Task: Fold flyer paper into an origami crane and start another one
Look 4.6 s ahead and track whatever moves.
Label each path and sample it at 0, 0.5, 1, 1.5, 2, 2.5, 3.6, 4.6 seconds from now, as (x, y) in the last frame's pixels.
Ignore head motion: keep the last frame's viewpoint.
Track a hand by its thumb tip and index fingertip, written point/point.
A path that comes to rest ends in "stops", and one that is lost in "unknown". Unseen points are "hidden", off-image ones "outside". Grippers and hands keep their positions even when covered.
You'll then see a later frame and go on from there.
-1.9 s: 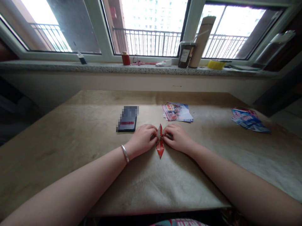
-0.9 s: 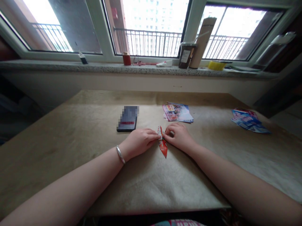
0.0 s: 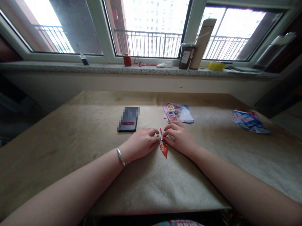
left hand: (157, 142)/(162, 141) (155, 147)/(164, 139) (152, 146)/(163, 143) (153, 145)/(161, 142) (154, 144)/(162, 141) (154, 143)/(162, 142) (159, 144)/(162, 137) (159, 147)/(165, 130)
right hand: (164, 138)/(164, 138) (168, 140)/(164, 140) (169, 142)/(165, 144) (167, 142)/(163, 141) (164, 143)/(162, 144) (166, 142)/(162, 143) (166, 140)/(165, 141) (164, 143)/(163, 143)

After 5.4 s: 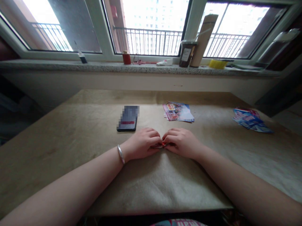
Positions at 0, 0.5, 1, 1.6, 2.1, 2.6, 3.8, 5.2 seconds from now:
red folded flyer paper origami: (163, 144) (164, 143) (164, 144) (160, 141) (161, 137) (160, 135) stops
left hand: (161, 149)/(161, 146) (158, 141)/(162, 144) (157, 142)/(161, 143) (157, 140)/(159, 141) (157, 141)/(159, 141) (160, 142)/(159, 139) (159, 139)/(159, 141) (157, 139)/(155, 141)
right hand: (165, 146)/(164, 146) (171, 141)/(164, 143) (169, 141)/(162, 142) (164, 142)/(162, 141) (166, 141)/(163, 143) (164, 140)/(162, 142) (164, 140)/(163, 142) (165, 138)/(165, 139)

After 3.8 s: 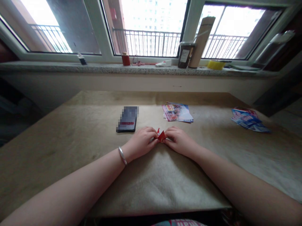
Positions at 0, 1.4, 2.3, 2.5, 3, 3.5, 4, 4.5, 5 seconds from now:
left hand: (158, 140)/(159, 142) (157, 139)/(154, 141) (157, 139)/(154, 138) (157, 140)/(156, 140) (158, 140)/(157, 139) (157, 140)/(158, 141) (151, 143)/(161, 143) (150, 141)/(160, 143) (152, 141)/(160, 140)

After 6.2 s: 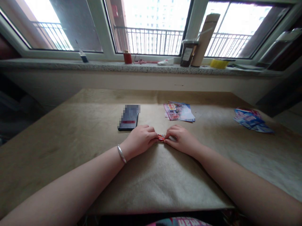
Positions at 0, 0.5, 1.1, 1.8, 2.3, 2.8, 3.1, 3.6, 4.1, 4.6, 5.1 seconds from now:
left hand: (159, 139)/(157, 140) (159, 138)/(156, 139) (158, 137)/(157, 138) (158, 138)/(161, 135) (157, 139)/(159, 139) (158, 140)/(156, 141) (157, 139)/(155, 140) (154, 136)/(156, 137) (152, 136)/(157, 136) (154, 137)/(156, 136) (156, 136)/(156, 138)

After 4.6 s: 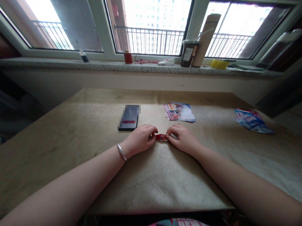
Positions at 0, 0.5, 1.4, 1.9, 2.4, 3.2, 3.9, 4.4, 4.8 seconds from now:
left hand: (154, 137)/(157, 136) (156, 136)/(156, 138) (157, 137)/(161, 140) (161, 139)/(160, 140) (160, 139)/(161, 140) (160, 144)/(160, 144) (160, 147)/(162, 146) (159, 141)/(158, 141) (158, 139)/(158, 140)
right hand: (168, 137)/(168, 138) (167, 137)/(168, 138) (166, 138)/(165, 137) (166, 138)/(165, 138) (166, 137)/(166, 138) (168, 142)/(165, 143) (167, 146)/(165, 145) (167, 140)/(165, 140) (164, 140)/(165, 139)

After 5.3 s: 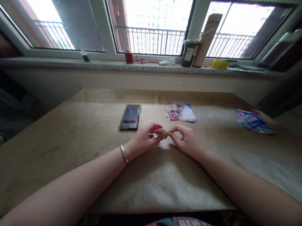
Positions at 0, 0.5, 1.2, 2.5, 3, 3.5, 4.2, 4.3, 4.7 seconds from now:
red folded flyer paper origami: (161, 133) (162, 131) (164, 136) (162, 134) (163, 135) (166, 139) (166, 142) stops
left hand: (164, 139)/(163, 129) (162, 134)/(163, 133) (162, 136)/(162, 137) (165, 139)/(164, 139) (165, 139)/(166, 139) (165, 143)/(167, 144) (167, 146)/(169, 146) (167, 145)/(169, 146) (169, 143)/(168, 146)
right hand: (170, 134)/(170, 136) (166, 138)/(167, 139) (166, 142)/(165, 143) (166, 140)/(168, 141) (168, 140)/(168, 138) (169, 137)/(167, 134) (170, 139)/(170, 136) (169, 140)/(171, 138) (172, 139)/(172, 140)

